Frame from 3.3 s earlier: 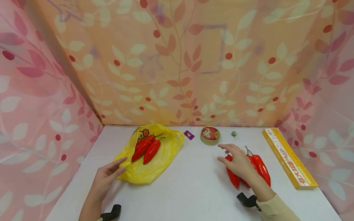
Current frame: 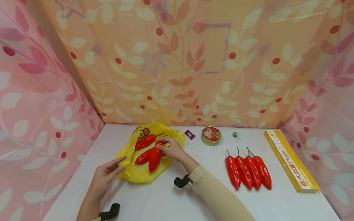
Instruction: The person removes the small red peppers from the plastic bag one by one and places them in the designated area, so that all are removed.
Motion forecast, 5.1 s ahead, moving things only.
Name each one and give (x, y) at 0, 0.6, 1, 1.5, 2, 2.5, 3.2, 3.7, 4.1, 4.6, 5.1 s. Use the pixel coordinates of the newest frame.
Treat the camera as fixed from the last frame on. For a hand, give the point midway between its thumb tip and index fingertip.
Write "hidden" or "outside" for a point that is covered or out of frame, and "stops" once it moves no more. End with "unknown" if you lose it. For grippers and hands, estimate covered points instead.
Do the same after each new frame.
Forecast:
small red pepper: (155, 158) (168, 159) (179, 158) (197, 162) (206, 165) (222, 173) (226, 175) stops
right hand: (154, 144) (164, 145) (176, 145) (191, 149) (203, 152) (217, 158) (219, 161) (215, 157) (193, 147) (170, 144) (162, 145)

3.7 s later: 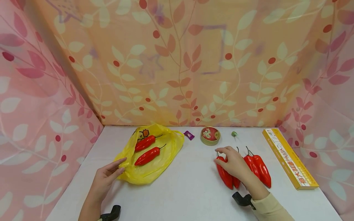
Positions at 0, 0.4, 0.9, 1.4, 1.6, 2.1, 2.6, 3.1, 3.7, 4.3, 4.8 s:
small red pepper: (148, 157) (148, 157) (148, 157) (148, 157) (148, 157) (147, 157) (145, 158) (144, 163) (155, 159) (173, 163) (192, 165)
right hand: (214, 157) (192, 147) (169, 145) (161, 146) (158, 146) (155, 152) (150, 150) (151, 153) (156, 147) (169, 148) (185, 154)

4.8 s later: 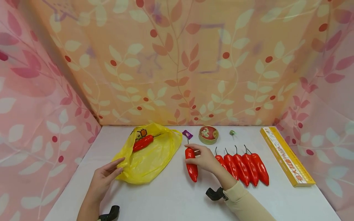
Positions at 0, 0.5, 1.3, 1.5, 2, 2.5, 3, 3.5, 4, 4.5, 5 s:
small red pepper: (191, 165) (208, 168) (212, 170) (212, 169) (206, 164) stops
small red pepper: (143, 142) (143, 142) (143, 142) (143, 142) (143, 142) (143, 142) (143, 142) (143, 142) (143, 143) (142, 144) (149, 152)
right hand: (184, 153) (202, 157) (205, 160) (205, 160) (202, 154) (181, 142) (161, 141) (150, 139) stops

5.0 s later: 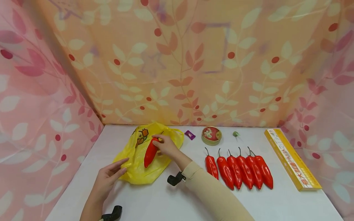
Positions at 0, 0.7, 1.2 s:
small red pepper: (151, 152) (178, 164) (199, 170)
right hand: (150, 140) (173, 153) (194, 159)

